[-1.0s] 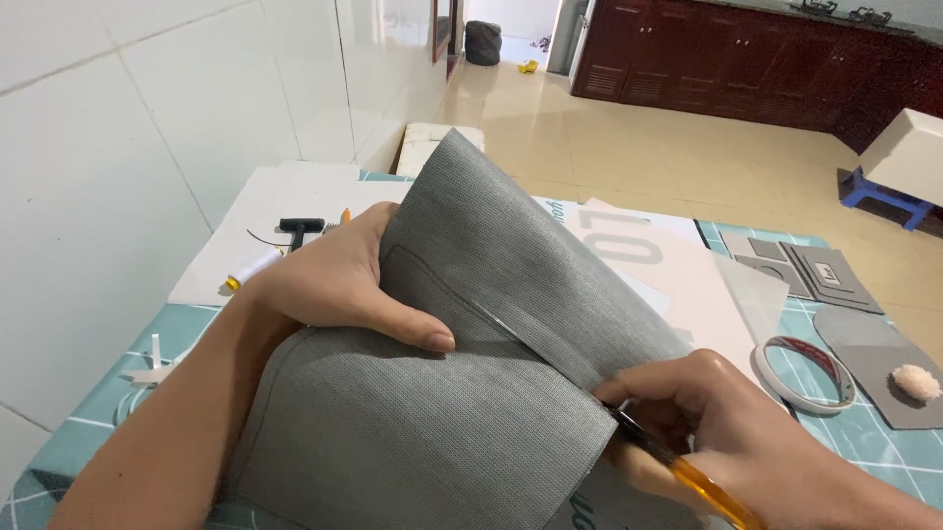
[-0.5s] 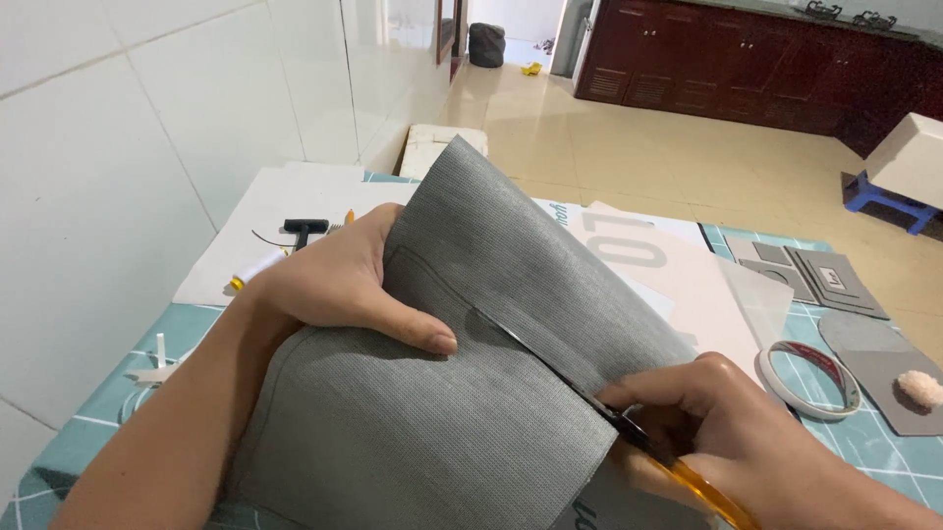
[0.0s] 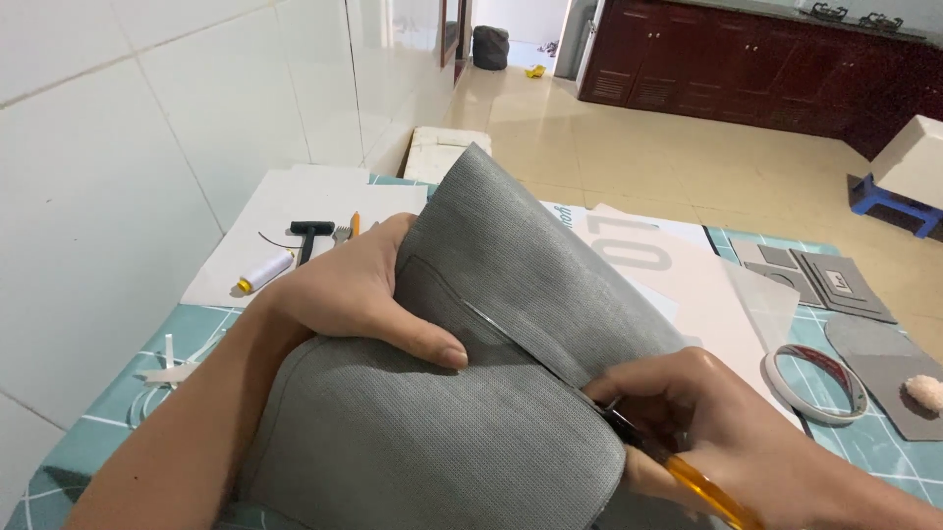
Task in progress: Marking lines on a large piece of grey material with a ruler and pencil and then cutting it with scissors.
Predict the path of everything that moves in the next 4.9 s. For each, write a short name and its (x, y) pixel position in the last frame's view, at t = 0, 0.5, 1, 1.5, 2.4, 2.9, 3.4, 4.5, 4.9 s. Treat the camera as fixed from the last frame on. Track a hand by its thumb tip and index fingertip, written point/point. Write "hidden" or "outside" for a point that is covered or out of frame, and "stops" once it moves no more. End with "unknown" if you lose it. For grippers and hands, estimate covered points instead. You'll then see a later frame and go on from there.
large grey fabric sheet: (466, 361) (466, 366) (467, 366) (466, 368) (466, 369) (471, 375) (472, 376) (488, 383) (497, 374)
orange-handled scissors: (622, 424) (618, 426) (625, 421) (609, 413) (600, 411) (576, 396) (574, 397) (578, 353) (596, 343)
left hand: (458, 355)/(466, 238) (458, 355)/(482, 247) (465, 352)/(491, 265) (466, 355)/(481, 249) (464, 358)/(499, 272) (469, 372)/(501, 289) (468, 370)/(504, 302) (493, 312)/(442, 325) (493, 248)/(460, 302)
right hand: (579, 453)/(558, 456) (575, 448)/(559, 455) (592, 452)/(588, 465) (569, 443)/(568, 451) (564, 454)/(556, 448) (535, 429)/(539, 433) (553, 428)/(558, 428) (543, 366)/(547, 380) (560, 347)/(542, 360)

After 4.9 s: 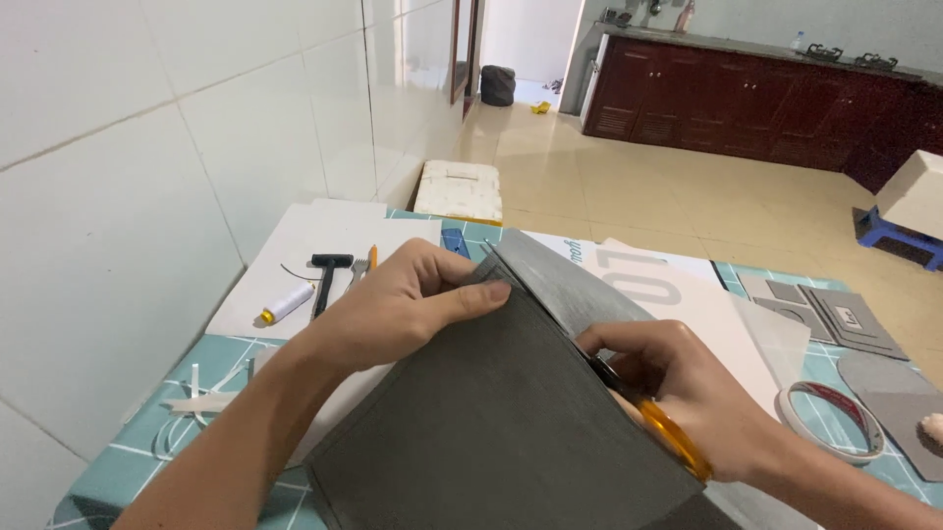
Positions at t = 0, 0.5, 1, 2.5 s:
left hand: (511, 287)/(480, 338) (506, 281)/(476, 331) (503, 284)/(479, 333) (497, 300)/(504, 307)
right hand: (577, 384)/(558, 396) (587, 390)/(575, 406) (575, 405)/(571, 408) (559, 388)/(550, 398)

